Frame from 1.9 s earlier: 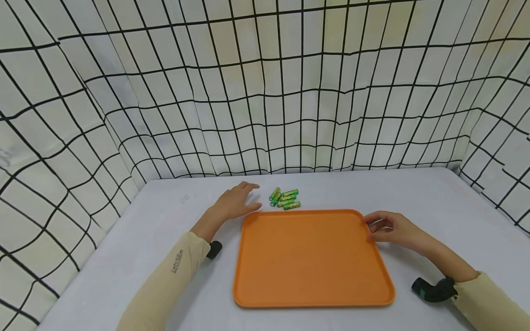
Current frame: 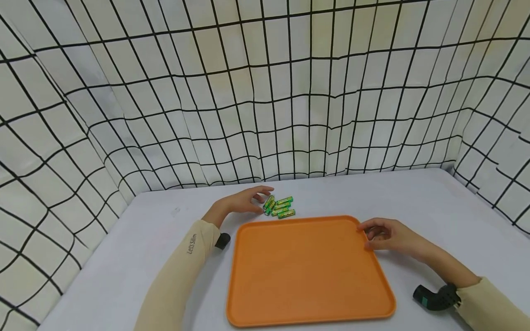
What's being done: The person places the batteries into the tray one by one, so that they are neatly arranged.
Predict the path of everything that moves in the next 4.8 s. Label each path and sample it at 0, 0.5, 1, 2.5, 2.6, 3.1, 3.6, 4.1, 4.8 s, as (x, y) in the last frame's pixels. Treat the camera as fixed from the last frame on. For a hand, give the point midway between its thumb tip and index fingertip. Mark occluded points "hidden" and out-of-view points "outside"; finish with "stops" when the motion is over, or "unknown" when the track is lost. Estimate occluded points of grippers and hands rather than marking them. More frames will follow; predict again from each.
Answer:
green and yellow battery: (268, 202) (268, 203) (265, 203) (263, 204) (263, 204) (267, 202) (277, 208) (290, 213) (309, 223)
left hand: (259, 200) (259, 203) (255, 204) (253, 203) (253, 203) (259, 203) (268, 208) (280, 213) (299, 223)

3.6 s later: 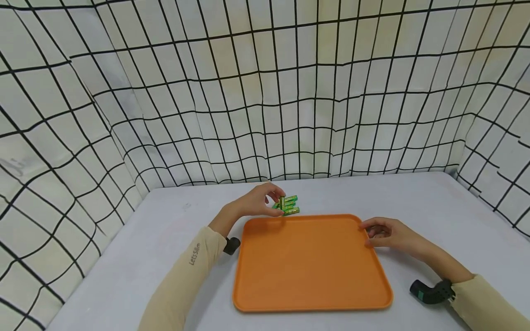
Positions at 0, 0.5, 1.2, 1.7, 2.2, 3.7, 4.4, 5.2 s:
green and yellow battery: (282, 204) (294, 209) (312, 219) (327, 231) (338, 241) (364, 251) (365, 250) (367, 248)
left hand: (273, 205) (285, 209) (303, 219) (317, 230) (327, 241) (353, 251) (356, 249) (358, 248)

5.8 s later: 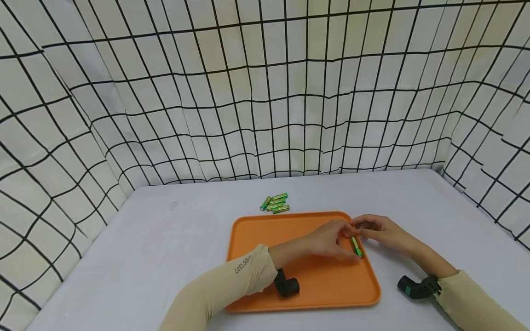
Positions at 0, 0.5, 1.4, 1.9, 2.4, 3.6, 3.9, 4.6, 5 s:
left hand: (345, 245) (342, 243) (331, 238) (315, 225) (305, 220) (282, 203) (276, 200) (267, 196) (266, 194)

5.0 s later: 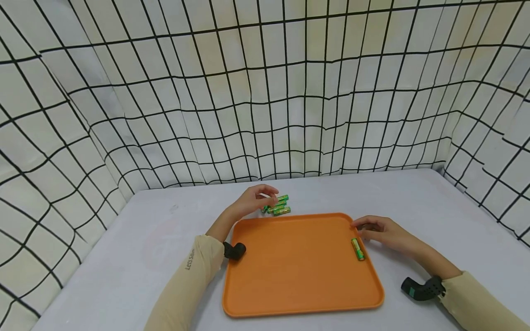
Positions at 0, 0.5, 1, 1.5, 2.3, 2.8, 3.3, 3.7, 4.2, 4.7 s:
left hand: (266, 196) (261, 197) (260, 204) (260, 206) (259, 206) (259, 204) (260, 202) (260, 203) (263, 202) (266, 203)

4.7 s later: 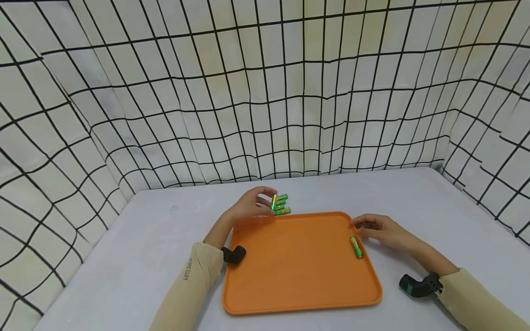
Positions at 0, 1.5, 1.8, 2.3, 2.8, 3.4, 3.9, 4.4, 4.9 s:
green and yellow battery: (274, 201) (288, 206) (293, 206) (303, 207) (317, 216) (331, 230) (342, 240) (347, 245) (348, 244)
left hand: (265, 202) (279, 207) (284, 207) (295, 208) (308, 218) (323, 231) (332, 241) (337, 246) (339, 245)

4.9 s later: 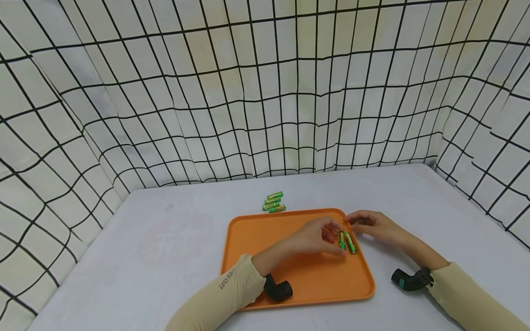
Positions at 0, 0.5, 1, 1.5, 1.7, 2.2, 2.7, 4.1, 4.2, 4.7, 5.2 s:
left hand: (333, 242) (335, 244) (337, 244) (337, 243) (337, 243) (337, 243) (334, 239) (304, 215) (302, 213) (288, 200) (274, 192)

